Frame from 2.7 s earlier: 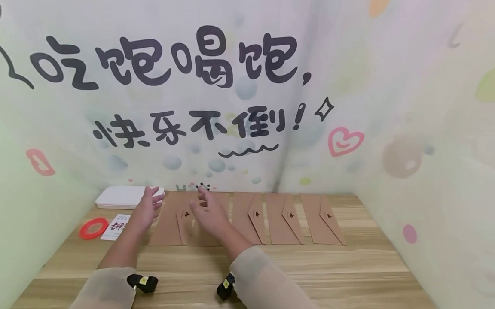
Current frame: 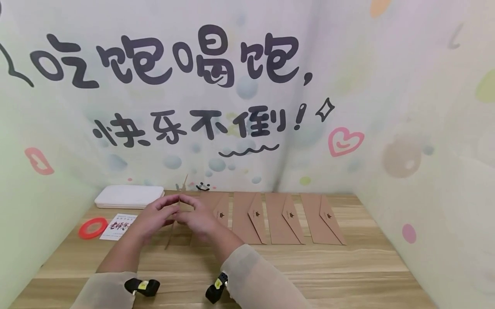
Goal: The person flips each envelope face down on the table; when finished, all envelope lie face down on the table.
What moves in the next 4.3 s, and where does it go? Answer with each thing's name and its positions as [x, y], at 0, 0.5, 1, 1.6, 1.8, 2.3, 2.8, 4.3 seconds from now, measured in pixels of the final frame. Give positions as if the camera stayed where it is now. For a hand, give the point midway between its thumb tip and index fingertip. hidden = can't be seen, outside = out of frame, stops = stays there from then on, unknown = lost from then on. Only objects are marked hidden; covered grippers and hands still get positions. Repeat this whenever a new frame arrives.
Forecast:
left hand: [180, 200] [172, 194] [161, 201] [164, 210] [164, 209] [176, 200] [199, 202] [216, 212]
right hand: [174, 204] [173, 209] [186, 209] [189, 209] [189, 209] [206, 201] [230, 199] [230, 207]

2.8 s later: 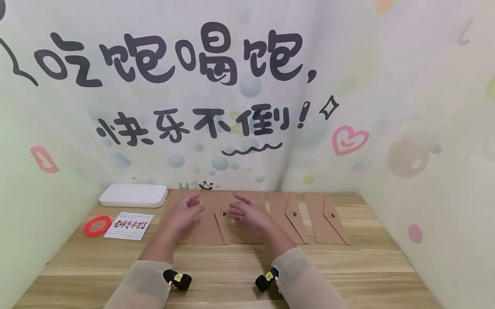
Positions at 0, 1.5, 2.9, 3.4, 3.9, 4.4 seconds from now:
left hand: [201, 201] [219, 210] [221, 198] [208, 195] [203, 205] [205, 203]
right hand: [233, 198] [233, 205] [220, 206] [228, 208] [234, 206] [236, 204]

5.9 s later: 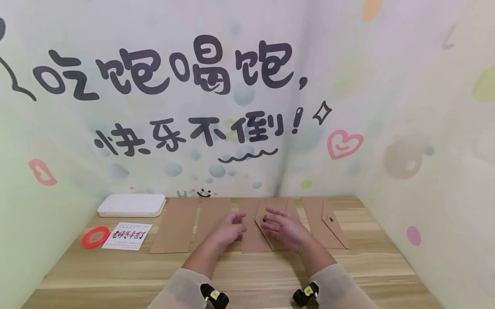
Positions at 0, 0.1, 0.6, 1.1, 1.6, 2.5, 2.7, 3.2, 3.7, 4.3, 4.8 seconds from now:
brown paper envelope: [255, 225] [255, 225] [252, 224] [251, 222] [253, 217] [250, 217] [250, 216] [252, 220] stops
left hand: [245, 219] [246, 220] [244, 218] [245, 218] [252, 215] [251, 208] [245, 208] [237, 213] [240, 217] [268, 214] [279, 212]
right hand: [267, 212] [267, 212] [270, 212] [271, 211] [261, 212] [251, 217] [255, 217] [268, 213] [271, 212] [297, 205] [308, 208]

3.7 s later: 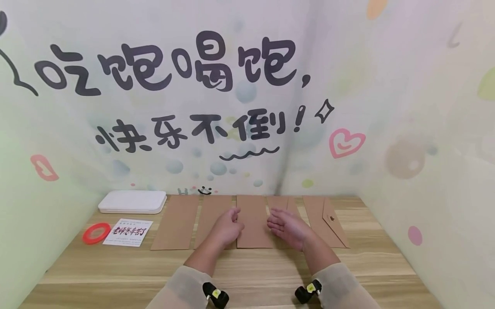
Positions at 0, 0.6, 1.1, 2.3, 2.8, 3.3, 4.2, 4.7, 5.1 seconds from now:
left hand: [241, 215] [269, 212] [280, 210] [290, 211] [296, 204] [291, 202] [277, 211] [281, 211] [307, 214]
right hand: [272, 211] [298, 203] [309, 207] [304, 209] [295, 210] [291, 210] [305, 210] [309, 210] [333, 210]

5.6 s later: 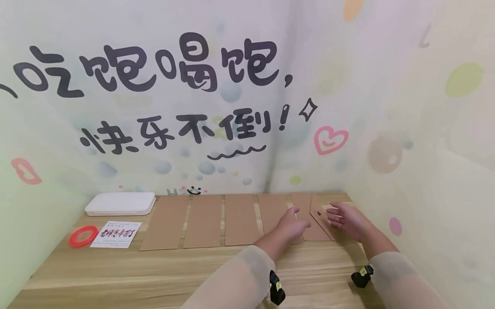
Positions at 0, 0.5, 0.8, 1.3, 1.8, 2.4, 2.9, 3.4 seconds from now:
left hand: [305, 214] [310, 217] [310, 217] [314, 219] [319, 211] [311, 210] [299, 214] [306, 221]
right hand: [331, 203] [329, 204] [330, 204] [326, 207] [317, 203] [311, 211] [324, 211] [331, 209]

